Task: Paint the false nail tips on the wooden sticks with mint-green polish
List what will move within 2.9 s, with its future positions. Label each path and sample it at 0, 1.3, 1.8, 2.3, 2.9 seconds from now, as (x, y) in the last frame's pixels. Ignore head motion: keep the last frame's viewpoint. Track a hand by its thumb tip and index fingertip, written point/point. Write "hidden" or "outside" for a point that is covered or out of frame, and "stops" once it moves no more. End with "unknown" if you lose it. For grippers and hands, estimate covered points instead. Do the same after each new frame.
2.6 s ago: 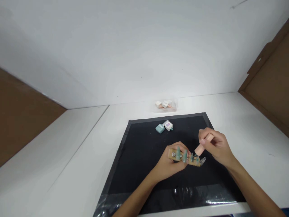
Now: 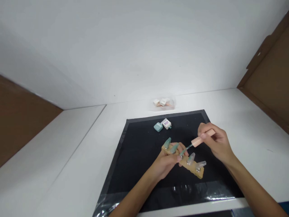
left hand: (183, 158)/(182, 157) (181, 154)/(180, 151) (180, 155)/(178, 151) (181, 155)/(180, 154) (189, 163)/(185, 161)

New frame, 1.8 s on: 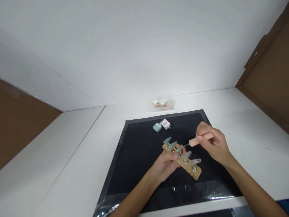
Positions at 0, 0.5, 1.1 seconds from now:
left hand: (179, 156)/(178, 152) (181, 156)/(180, 155) (188, 164)/(184, 162)

